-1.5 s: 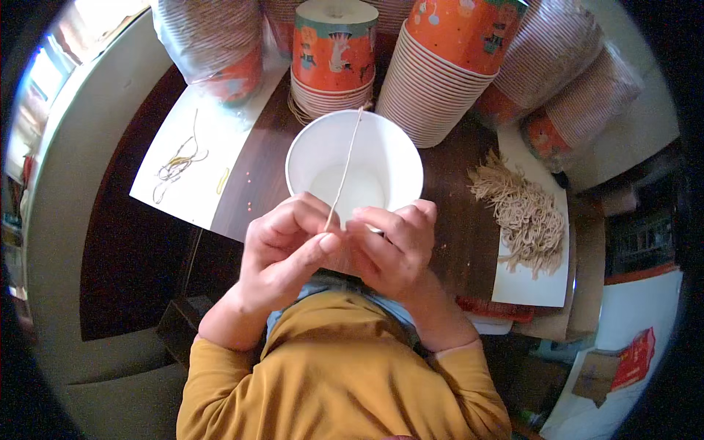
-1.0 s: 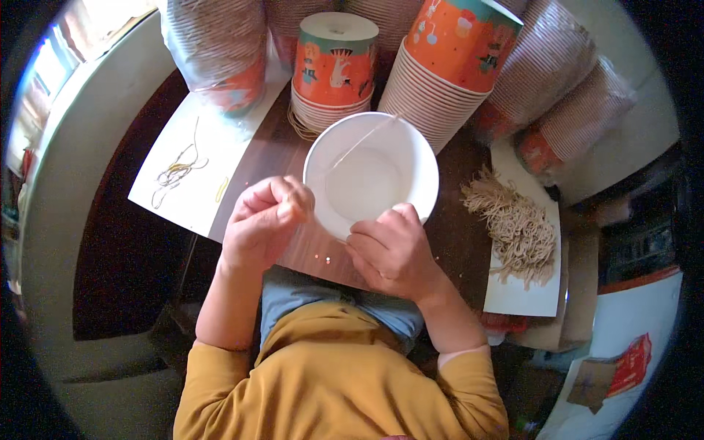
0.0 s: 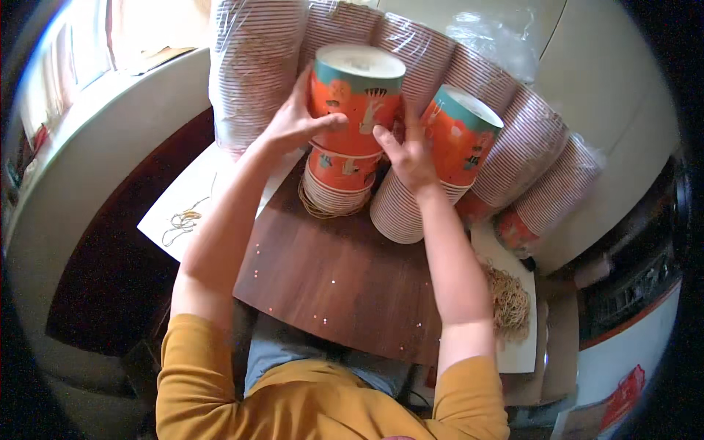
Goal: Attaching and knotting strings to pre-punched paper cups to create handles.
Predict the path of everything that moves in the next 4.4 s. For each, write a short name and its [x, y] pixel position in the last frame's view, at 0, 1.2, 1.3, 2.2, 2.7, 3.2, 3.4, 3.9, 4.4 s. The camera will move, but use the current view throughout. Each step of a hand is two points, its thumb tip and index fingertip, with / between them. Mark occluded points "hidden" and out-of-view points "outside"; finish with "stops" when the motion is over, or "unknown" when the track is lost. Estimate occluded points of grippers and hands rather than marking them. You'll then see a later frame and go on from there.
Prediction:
orange printed paper cup: [356, 101] [354, 141] stops
orange printed paper cup: [459, 134] [576, 75] [560, 114] [388, 270] [391, 264] stops
left hand: [345, 121]/[313, 64] [430, 189]/[409, 143] [430, 213]/[410, 155] [349, 310]/[357, 284] [318, 317]/[315, 288] [323, 317]/[322, 297] [317, 320]/[318, 301] [336, 320]/[333, 290] [350, 317]/[330, 274]
right hand: [377, 128]/[394, 92] [608, 81]/[616, 83] [605, 172]/[605, 164] [473, 281]/[476, 277] [449, 282]/[452, 278] [455, 287]/[457, 282] [465, 289]/[473, 264] [358, 285]/[382, 213] [494, 274]/[499, 258]

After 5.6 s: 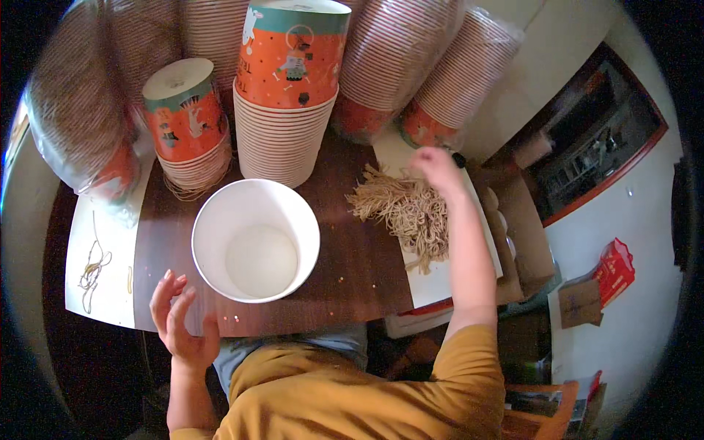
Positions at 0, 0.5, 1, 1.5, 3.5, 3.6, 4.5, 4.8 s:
tan twine string: hidden [312, 166] [261, 229] [291, 274] [213, 261] stops
left hand: [204, 311]/[190, 290] [238, 189]/[230, 148] [238, 216]/[231, 191] [267, 271]/[252, 241] [197, 273]/[194, 257] stops
right hand: [407, 161]/[406, 162] [309, 118]/[300, 128] [249, 210]/[229, 206] [261, 191]/[245, 172] [218, 257]/[222, 257] stops

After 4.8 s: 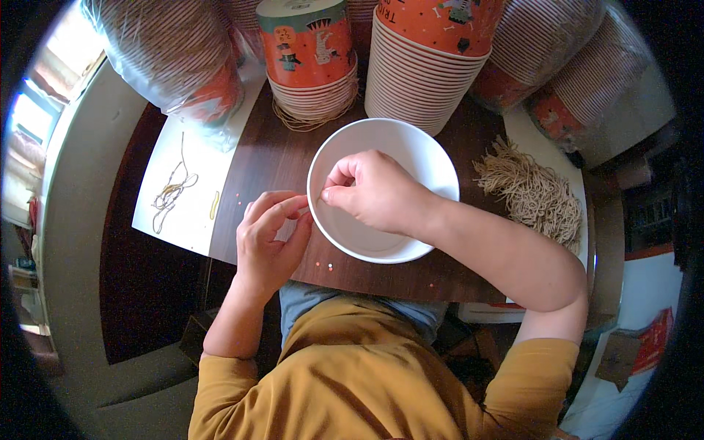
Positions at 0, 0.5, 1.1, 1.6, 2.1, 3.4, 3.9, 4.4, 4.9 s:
orange printed paper cup: [383, 190] [382, 191] [381, 190] [381, 190] [381, 190] [381, 188] [381, 189] [380, 192] [364, 170]
tan twine string: [320, 199] [320, 205] [333, 199] [327, 212] [336, 219] [322, 202] [319, 201] [314, 207] [344, 213]
left hand: [305, 215]/[306, 199] [306, 215]/[307, 201] [312, 212]/[311, 200] [326, 219]/[325, 216] [328, 226]/[322, 218] [300, 213]/[302, 200] [301, 212]/[303, 199] [303, 217]/[303, 209] [297, 234]/[300, 231]
right hand: [327, 195]/[332, 200] [326, 200]/[330, 204] [343, 201]/[344, 197] [343, 215]/[345, 208] [342, 217]/[341, 215] [331, 198]/[333, 200] [325, 199]/[328, 201] [323, 204]/[325, 201] [371, 239]/[379, 216]

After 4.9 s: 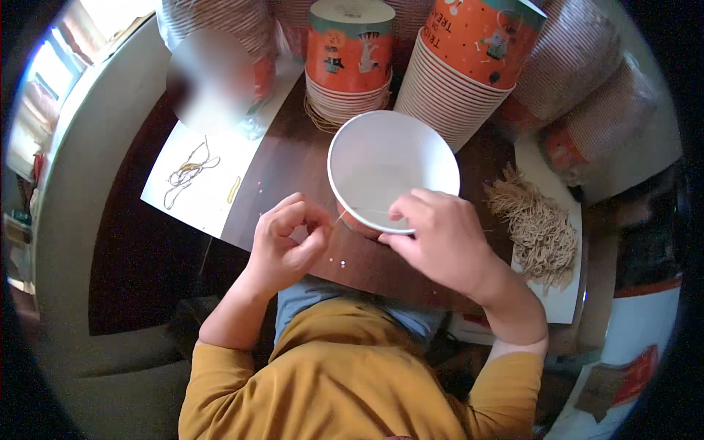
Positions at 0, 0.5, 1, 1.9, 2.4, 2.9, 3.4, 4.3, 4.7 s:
orange printed paper cup: [393, 174] [402, 168] [403, 176] [409, 172] stops
tan twine string: [368, 211] [389, 222] [381, 234] [387, 251] [363, 263] [368, 261] [360, 265] [376, 238] [375, 243]
left hand: [321, 226]/[324, 223] [361, 212]/[366, 206] [367, 245]/[369, 232] [386, 261]/[389, 235] [368, 247]/[381, 226] [372, 240]/[380, 222] [371, 242]/[371, 215] [316, 227]/[358, 211] [366, 250]/[362, 219]
right hand: [390, 239]/[401, 218] [388, 236]/[401, 214] [379, 256]/[397, 213] [396, 254]/[387, 249] [378, 266]/[388, 249] [379, 264]/[382, 252] [375, 264]/[386, 247] [361, 260]/[358, 249] [385, 257]/[388, 253]

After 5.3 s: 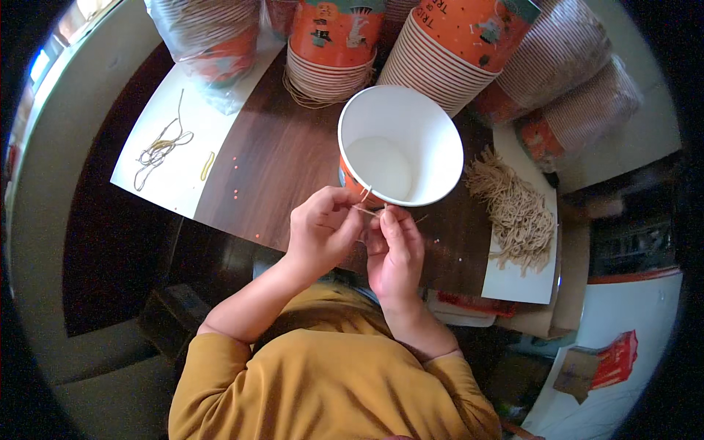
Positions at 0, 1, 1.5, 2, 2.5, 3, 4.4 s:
orange printed paper cup: [399, 146] [364, 129] [345, 121] [295, 123] [294, 124] [293, 123] [307, 120]
tan twine string: [367, 211] [339, 194] [327, 183] [309, 190] [302, 190] [304, 190] [292, 188]
left hand: [357, 207]/[354, 196] [335, 200]/[333, 194] [312, 188]/[313, 178] [308, 189]/[307, 192] [294, 190]/[301, 193] [293, 192]/[292, 188] [289, 192]/[293, 204]
right hand: [388, 215]/[384, 212] [352, 199]/[348, 190] [341, 185]/[338, 180] [316, 190]/[299, 187] [307, 193]/[293, 189] [319, 187]/[305, 182] [303, 188]/[281, 181]

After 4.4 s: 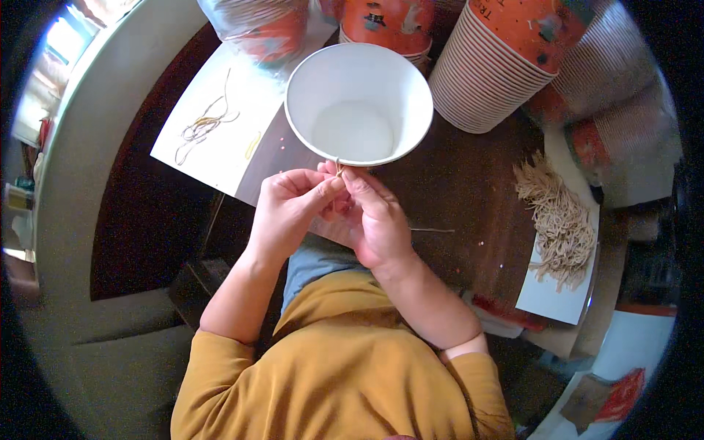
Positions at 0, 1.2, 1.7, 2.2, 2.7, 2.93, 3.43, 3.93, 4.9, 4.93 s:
orange printed paper cup: [359, 106] [339, 106] [339, 106] [337, 106] [341, 104] stops
tan twine string: [339, 174] [345, 170] [355, 176] [344, 171] [353, 177] stops
left hand: [336, 178]/[339, 190] [334, 181]/[337, 178] [344, 189]/[345, 174] [339, 189]/[339, 180] [338, 188]/[335, 169] [351, 186]/[348, 170] [330, 174]/[342, 174] [341, 178]/[346, 176] [340, 173]/[343, 168] [338, 172]/[342, 169]
right hand: [350, 175]/[328, 166] [360, 175]/[348, 167] [364, 181]/[356, 175] [361, 169]/[344, 172] [367, 176]/[355, 168] [366, 175]/[354, 171] [371, 170]/[359, 165] [361, 171]/[352, 170] [370, 166]/[360, 165] [374, 164]/[363, 163]

